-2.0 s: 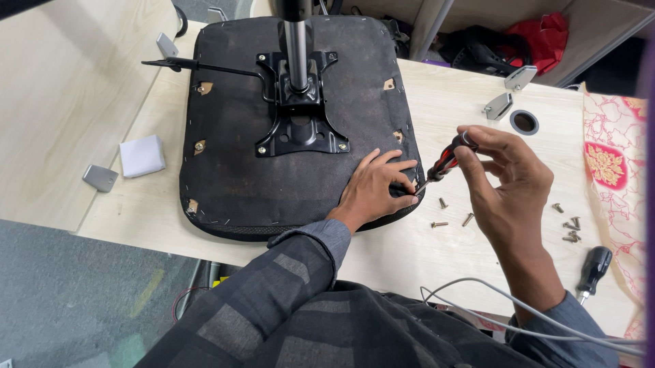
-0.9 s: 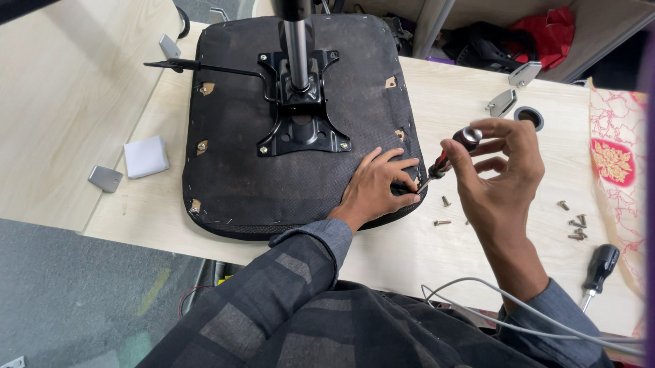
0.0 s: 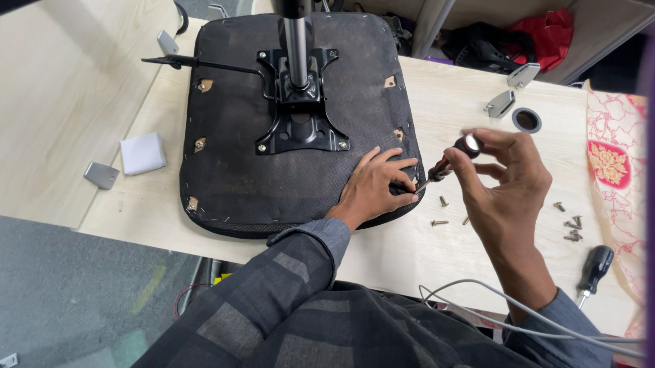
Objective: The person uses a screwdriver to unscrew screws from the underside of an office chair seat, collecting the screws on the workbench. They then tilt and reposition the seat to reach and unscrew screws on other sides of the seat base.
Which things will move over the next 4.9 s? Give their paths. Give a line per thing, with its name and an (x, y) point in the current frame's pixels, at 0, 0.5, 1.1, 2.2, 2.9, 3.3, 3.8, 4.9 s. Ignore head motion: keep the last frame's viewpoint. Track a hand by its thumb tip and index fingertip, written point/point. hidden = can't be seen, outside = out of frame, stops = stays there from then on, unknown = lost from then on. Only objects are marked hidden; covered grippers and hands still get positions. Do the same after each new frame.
right hand: (450, 149)/(475, 136) (434, 152)/(454, 136) (444, 147)/(460, 131) (464, 148)/(453, 124) (441, 146)/(464, 132) (475, 134)/(482, 132) (462, 135)/(464, 128) (472, 161)/(469, 128)

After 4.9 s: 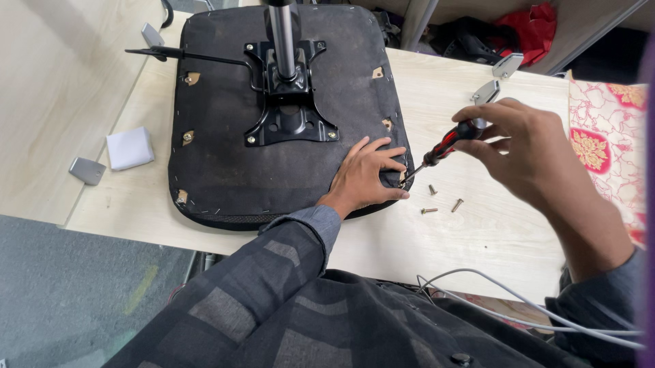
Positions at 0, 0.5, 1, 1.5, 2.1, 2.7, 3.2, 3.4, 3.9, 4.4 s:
left hand: (408, 201)/(403, 178) (407, 201)/(403, 177) (407, 201)/(401, 182) (407, 200)/(400, 185) (408, 200)/(399, 185) (407, 199)/(401, 185) (408, 196)/(402, 181) (407, 196)/(401, 181) (407, 196)/(400, 182) (408, 196)/(402, 163)
right hand: (461, 148)/(459, 115) (461, 151)/(466, 126) (443, 144)/(456, 120) (439, 137)/(460, 128) (448, 145)/(461, 134) (431, 146)/(450, 143) (422, 157)/(444, 146) (429, 150)/(459, 149) (442, 150)/(466, 145) (438, 169)/(439, 151)

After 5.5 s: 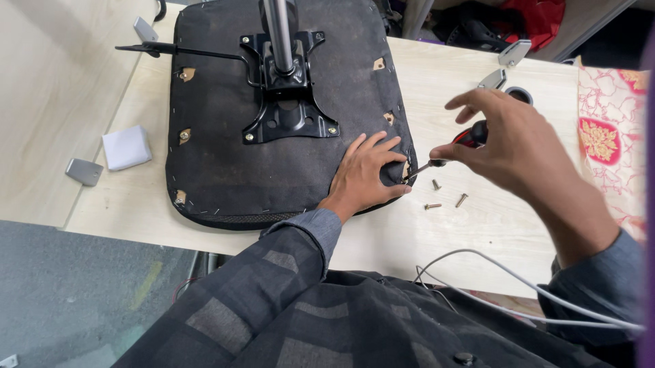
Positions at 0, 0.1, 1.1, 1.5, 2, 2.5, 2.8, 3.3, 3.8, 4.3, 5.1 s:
red and black screwdriver: (458, 144) (458, 144) (449, 144) (447, 151) (449, 154) (445, 153) (449, 149) (445, 146) (446, 136) (446, 147) (442, 150)
left hand: (409, 194)/(403, 164) (407, 193)/(402, 164) (407, 192)/(401, 164) (407, 193)/(401, 165) (407, 195)/(402, 166) (406, 196)/(399, 167) (405, 195)/(398, 167) (404, 194)/(397, 167) (407, 193)/(400, 166) (406, 197)/(400, 168) (403, 187)/(400, 180)
right hand: (430, 155)/(457, 111) (429, 154)/(454, 113) (439, 147)/(461, 139) (435, 173)/(436, 151) (424, 177)/(423, 132) (435, 170)/(435, 146) (440, 154)/(455, 145) (437, 149)/(447, 131) (433, 149)/(447, 126) (435, 162)/(444, 124) (430, 162)/(447, 121)

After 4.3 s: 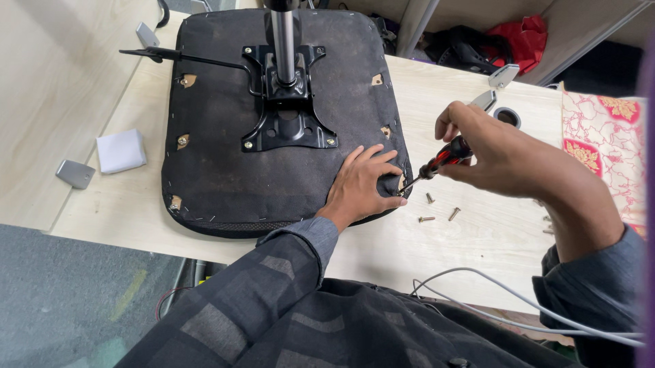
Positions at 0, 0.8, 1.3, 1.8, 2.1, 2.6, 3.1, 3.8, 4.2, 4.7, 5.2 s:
red and black screwdriver: (444, 158) (440, 161) (432, 163) (439, 153) (438, 156) (436, 155) (440, 151) (431, 147) (428, 150) (443, 148) (446, 146)
left hand: (404, 207)/(398, 178) (401, 197)/(398, 190) (399, 197)/(397, 192) (400, 200)/(396, 195) (399, 198)/(396, 193) stops
right hand: (433, 173)/(442, 137) (429, 173)/(445, 134) (423, 172)/(439, 156) (423, 162)/(454, 151) (421, 158)/(462, 158) (456, 160)/(451, 132) (443, 157)/(450, 131) (456, 151)/(452, 118) (439, 145)/(448, 125) (450, 140)/(466, 127) (441, 143)/(466, 110)

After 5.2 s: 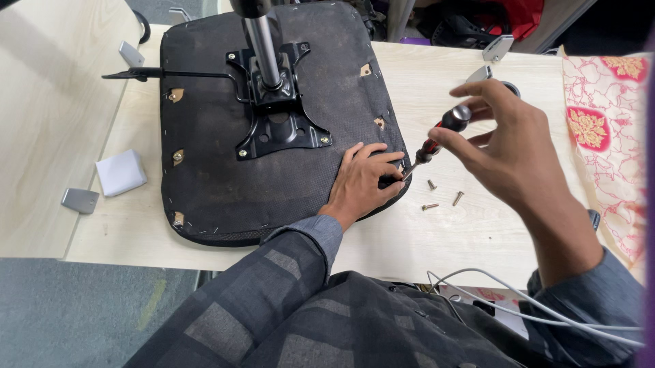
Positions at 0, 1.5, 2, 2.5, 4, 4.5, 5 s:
red and black screwdriver: (438, 137) (439, 139) (442, 140) (440, 143) (433, 142) (432, 138) (442, 151)
left hand: (401, 187)/(398, 184) (410, 200)/(398, 174) (408, 198)/(397, 175) (406, 203)/(393, 149) (405, 203)/(394, 152) stops
right hand: (433, 134)/(455, 97) (448, 123)/(450, 105) (465, 128)/(459, 108) (464, 133)/(457, 110) (446, 134)/(456, 111) (435, 128)/(446, 108) (465, 145)/(455, 129)

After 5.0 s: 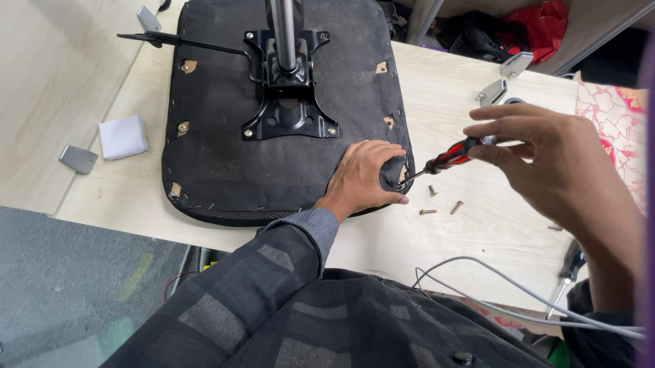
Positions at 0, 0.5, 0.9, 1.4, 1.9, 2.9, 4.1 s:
right hand: (478, 153)/(470, 135) (471, 151)/(471, 129) (467, 138)/(488, 125) (469, 151)/(473, 128) (477, 158)/(481, 131) (452, 142)/(481, 126) (469, 147)/(469, 124)

